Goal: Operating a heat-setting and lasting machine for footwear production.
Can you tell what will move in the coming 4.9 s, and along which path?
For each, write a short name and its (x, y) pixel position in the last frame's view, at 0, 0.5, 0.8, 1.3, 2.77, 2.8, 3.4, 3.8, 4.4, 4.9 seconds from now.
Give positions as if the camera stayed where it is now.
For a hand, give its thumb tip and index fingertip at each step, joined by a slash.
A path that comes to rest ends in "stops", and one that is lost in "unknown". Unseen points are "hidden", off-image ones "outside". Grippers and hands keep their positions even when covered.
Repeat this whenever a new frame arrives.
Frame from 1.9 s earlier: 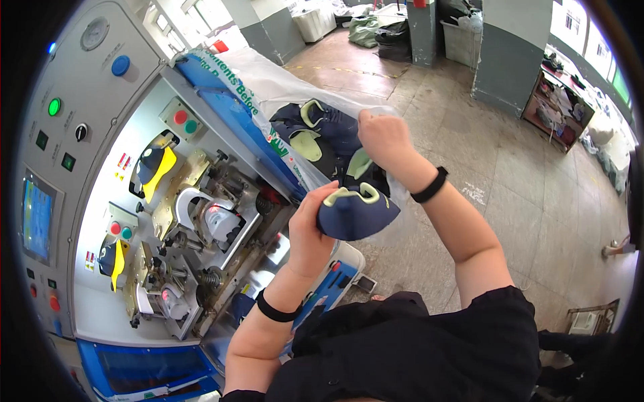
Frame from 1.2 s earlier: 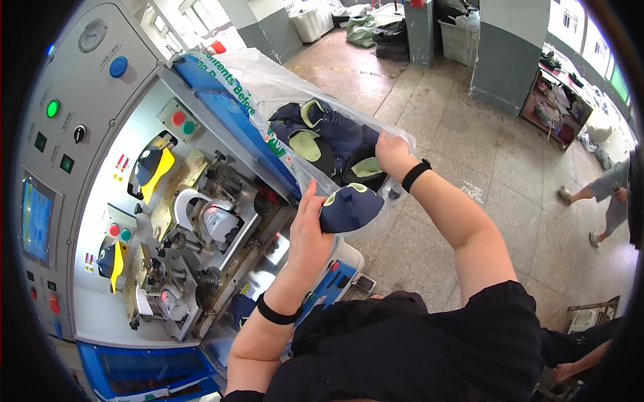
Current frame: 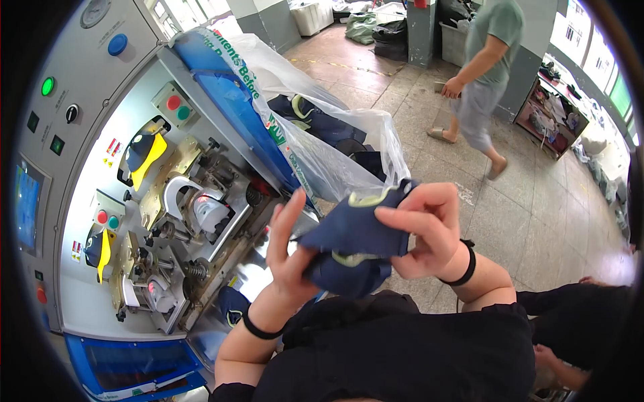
navy shoe upper with green lining: (347, 273) (231, 271) (230, 283) (229, 286) (181, 330) (185, 329) (218, 337) (226, 334) hidden hidden
navy shoe upper with green lining: (360, 226) (268, 248) (268, 262) (261, 259) (187, 321) (190, 320) (223, 331) (222, 321) (223, 320) (215, 336)
navy shoe upper with green lining: hidden hidden hidden (381, 147) (341, 260) (327, 267) (245, 289) (261, 266) stops
left hand: (332, 250)/(318, 241) (251, 269)/(240, 240) (241, 280)/(243, 258) (248, 275)/(258, 254) (195, 320)/(204, 301) (198, 319)/(208, 301) (220, 339)/(218, 328) (220, 331)/(225, 325) (238, 318)/(210, 315) (228, 341)/(212, 331)
right hand: (399, 225)/(384, 205) (356, 159)/(342, 146) (349, 153)/(344, 146) (380, 140)/(373, 130) (367, 253)/(363, 240) (352, 262)/(348, 249) (261, 290)/(262, 290) (283, 280)/(290, 286) (257, 289)/(256, 274) (97, 260)/(96, 251)

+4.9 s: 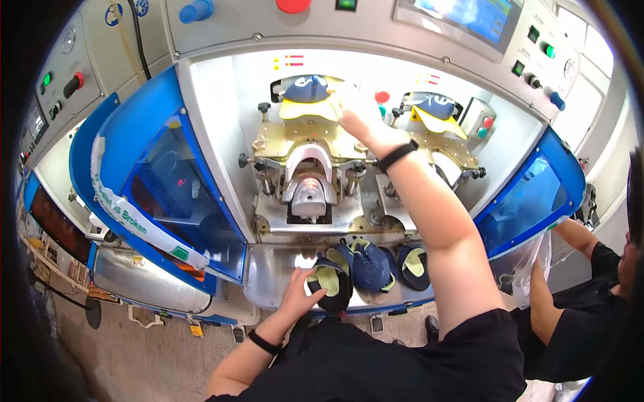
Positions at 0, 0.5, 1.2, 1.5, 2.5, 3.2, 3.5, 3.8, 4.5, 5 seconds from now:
navy shoe upper with green lining: (330, 281) (326, 282) (326, 282) (326, 282) (326, 282) (326, 282) (326, 282) (325, 277) (283, 198) (298, 90)
navy shoe upper with green lining: (306, 89) (306, 89) (301, 173) (304, 207) (303, 194) (306, 200) stops
left hand: (323, 293)/(308, 270) (267, 305)/(261, 296) (289, 249)/(302, 247) (296, 230)/(308, 227) (292, 216)/(302, 217) (288, 219)/(300, 224) (285, 220)/(296, 227) (279, 260)/(306, 278) (245, 234)/(263, 215) (241, 270)/(262, 265)
right hand: (327, 103)/(330, 97) (376, 89)/(380, 83) (306, 204)/(311, 193) (304, 238)/(307, 223) (297, 215)/(298, 198) (293, 223)/(297, 201) (314, 244)/(321, 241) (331, 267)/(326, 252) (319, 241)/(319, 229) (318, 104)/(330, 90)

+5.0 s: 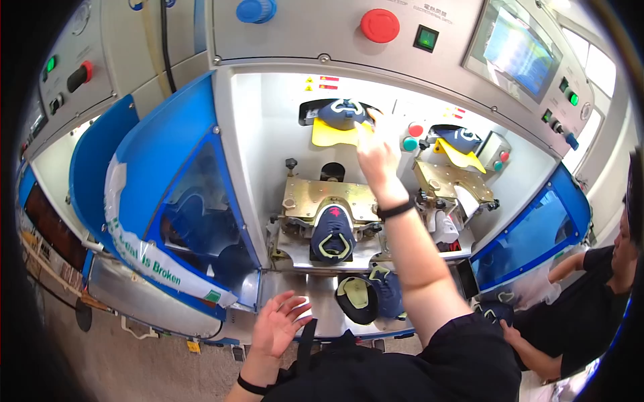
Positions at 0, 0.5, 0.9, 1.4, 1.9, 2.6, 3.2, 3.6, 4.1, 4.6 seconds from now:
navy shoe upper with green lining: (430, 294) (430, 294) (430, 294) (430, 294) (430, 294) (430, 294) (430, 294) (430, 294) (438, 289) (447, 247)
navy shoe upper with green lining: (458, 139) (458, 139) (467, 142) (473, 211) (454, 233) (452, 228) (451, 230) (454, 231) stops
left hand: (270, 299)/(292, 294) (308, 291)/(328, 294) (350, 294)/(368, 301) (413, 288)/(422, 289) (443, 249)/(446, 252) (441, 244)/(441, 251) (444, 243)/(439, 257) (438, 250)/(434, 259) (417, 295)/(411, 302) (431, 263)/(438, 257)
right hand: (363, 132)/(376, 119) (440, 170)/(445, 162) (480, 143)/(483, 139) (475, 236)/(477, 236) (459, 254)/(465, 237) (455, 242)/(457, 229) (451, 242)/(451, 231) (456, 241)/(456, 230) (426, 276)/(421, 283) (454, 301)/(469, 280)

